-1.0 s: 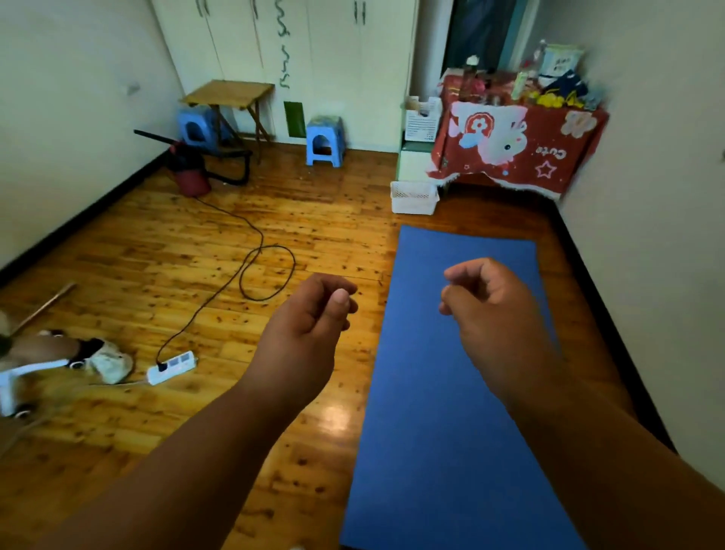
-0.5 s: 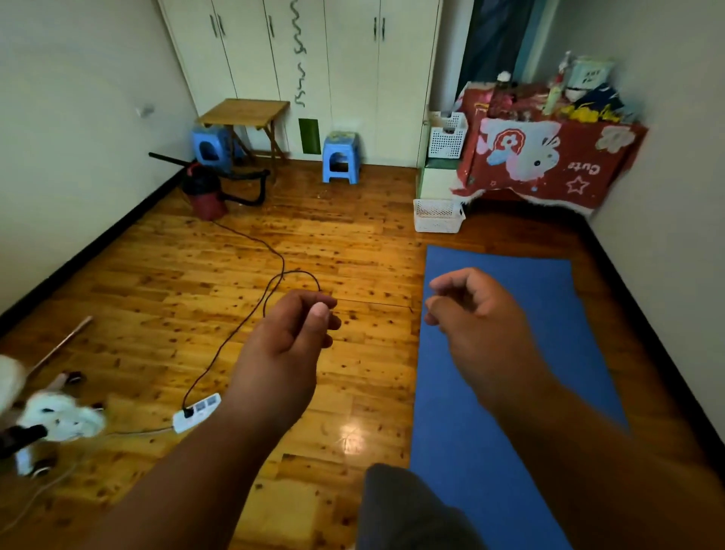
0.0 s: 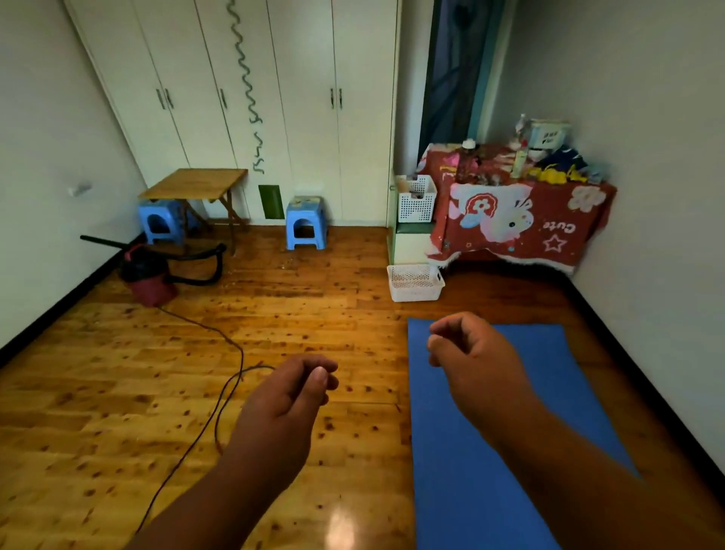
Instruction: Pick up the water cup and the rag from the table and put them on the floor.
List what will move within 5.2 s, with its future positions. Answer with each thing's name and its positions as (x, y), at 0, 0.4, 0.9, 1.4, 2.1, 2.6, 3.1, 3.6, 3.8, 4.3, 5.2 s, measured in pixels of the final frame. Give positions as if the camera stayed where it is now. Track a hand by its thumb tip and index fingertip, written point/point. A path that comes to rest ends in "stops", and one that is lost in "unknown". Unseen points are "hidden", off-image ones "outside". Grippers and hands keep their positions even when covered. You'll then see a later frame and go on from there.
brown translucent water cup with cream lid: (466, 162) (466, 162) (466, 162) (466, 162) (466, 162) (466, 162) (462, 163) (460, 163) (453, 155) (420, 131) (363, 158)
brown checkered rag: (491, 178) (491, 178) (491, 178) (491, 178) (491, 178) (491, 178) (491, 178) (487, 175) (486, 159) (450, 129) (400, 153)
left hand: (318, 373)/(337, 370) (333, 226)/(347, 225) (347, 144)/(353, 145) (391, 129)/(395, 128) (451, 117)/(454, 117) (475, 129)/(470, 119) (478, 151)/(465, 141) (476, 148)/(465, 144) (468, 142)/(458, 136) (430, 119)/(423, 107) (375, 145)/(364, 133)
right hand: (429, 337)/(429, 336) (399, 229)/(397, 227) (389, 157)/(389, 156) (417, 140)/(417, 138) (466, 122)/(468, 120) (480, 142)/(487, 139) (483, 184)/(484, 172) (493, 175)/(487, 175) (489, 158)/(487, 157) (452, 128)/(451, 126) (399, 150)/(399, 149)

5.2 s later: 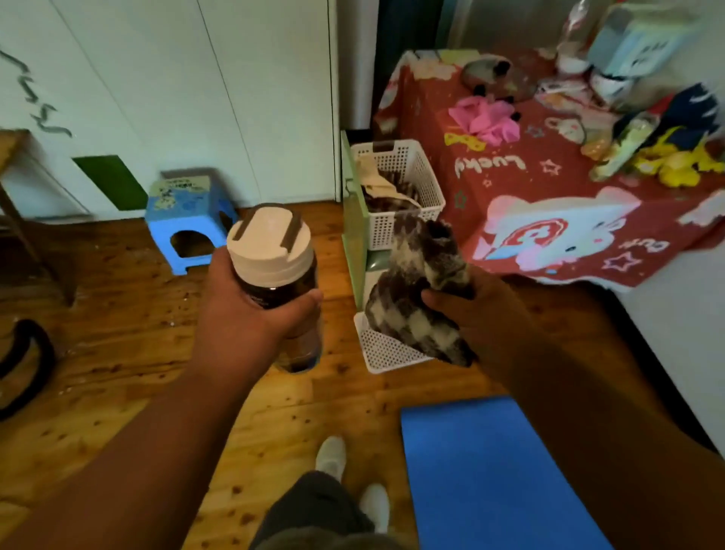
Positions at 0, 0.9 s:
brown translucent water cup with cream lid: (280, 285) (275, 454)
brown checkered rag: (420, 290) (343, 459)
left hand: (323, 301)/(263, 232) (298, 478)/(270, 452)
right hand: (419, 291)/(417, 274) (350, 479)/(346, 465)

